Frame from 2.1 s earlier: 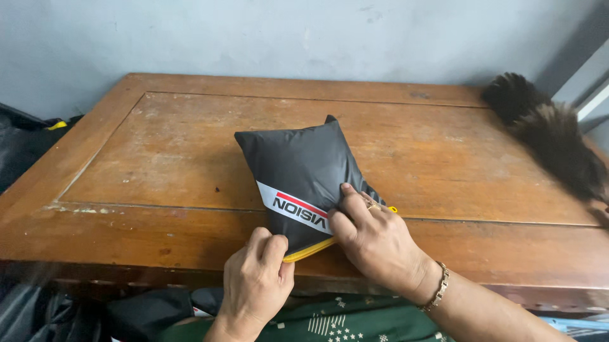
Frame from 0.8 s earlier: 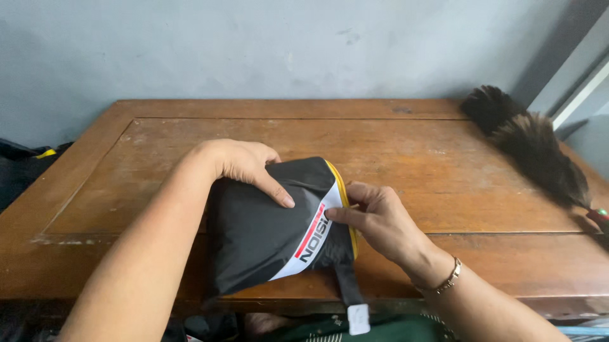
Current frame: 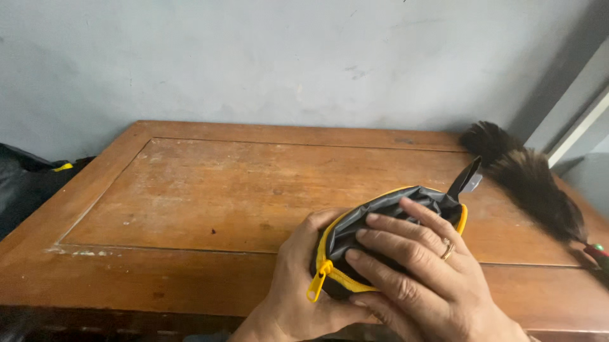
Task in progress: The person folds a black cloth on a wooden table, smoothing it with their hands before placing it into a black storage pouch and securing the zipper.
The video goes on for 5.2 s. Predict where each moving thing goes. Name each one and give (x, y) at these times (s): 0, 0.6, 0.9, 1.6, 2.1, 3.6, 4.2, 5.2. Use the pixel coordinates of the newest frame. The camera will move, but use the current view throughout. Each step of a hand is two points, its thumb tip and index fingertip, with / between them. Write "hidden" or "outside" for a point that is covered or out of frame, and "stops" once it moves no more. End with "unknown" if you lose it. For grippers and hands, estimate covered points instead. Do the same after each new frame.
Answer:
black VISION pouch with yellow zipper: (385, 237) (388, 244) (385, 240) (378, 240) (392, 243) (423, 248) (424, 250) (391, 239)
left hand: (381, 310)/(348, 221) (388, 310)/(358, 234) (381, 296)/(355, 229) (364, 297)/(333, 227) (348, 287)/(354, 245) (355, 280)/(342, 236) (355, 271)/(338, 265) (330, 272)/(334, 282)
right hand: (357, 308)/(353, 259) (352, 305)/(345, 245) (357, 293)/(345, 272) (353, 291)/(352, 277) (359, 306)/(354, 268) (342, 310)/(331, 299) (341, 280)/(317, 268) (336, 268)/(351, 287)

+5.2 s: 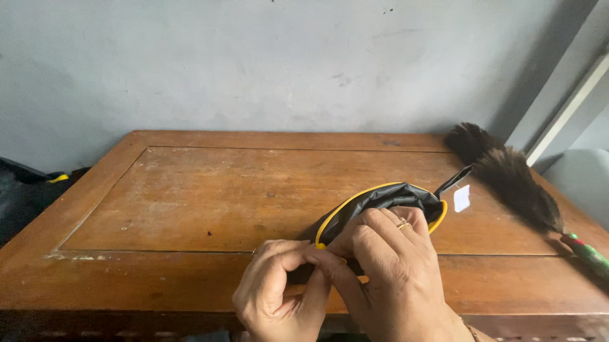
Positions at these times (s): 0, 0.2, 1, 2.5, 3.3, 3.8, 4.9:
black VISION pouch with yellow zipper: (371, 223) (370, 228) (338, 237) (328, 265) (327, 256) (324, 260) (329, 253)
left hand: (319, 257)/(322, 263) (321, 256)/(318, 266) (297, 261)/(287, 274) (305, 223)/(272, 199) (333, 273)/(319, 223) (328, 280)/(329, 238) (306, 265)/(265, 239)
right hand: (323, 250)/(337, 267) (324, 246)/(351, 262) (374, 186)/(390, 195) (359, 208)/(360, 202) (329, 278)/(338, 217) (319, 313)/(328, 241) (371, 288)/(383, 244)

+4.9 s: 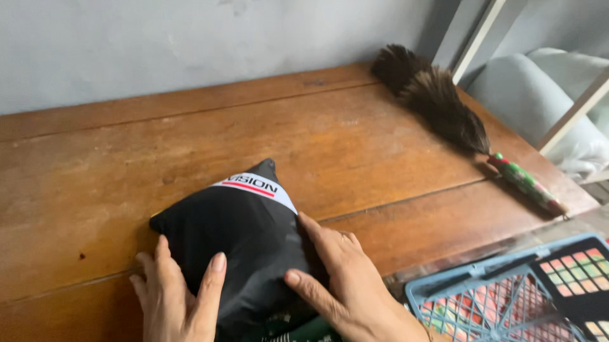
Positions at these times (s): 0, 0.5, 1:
black VISION pouch with yellow zipper: (240, 247) (308, 306) outside
left hand: (215, 267)/(158, 244) outside/(198, 317) outside/(434, 341)
right hand: (292, 284)/(304, 220) outside/(362, 269) outside/(582, 340)

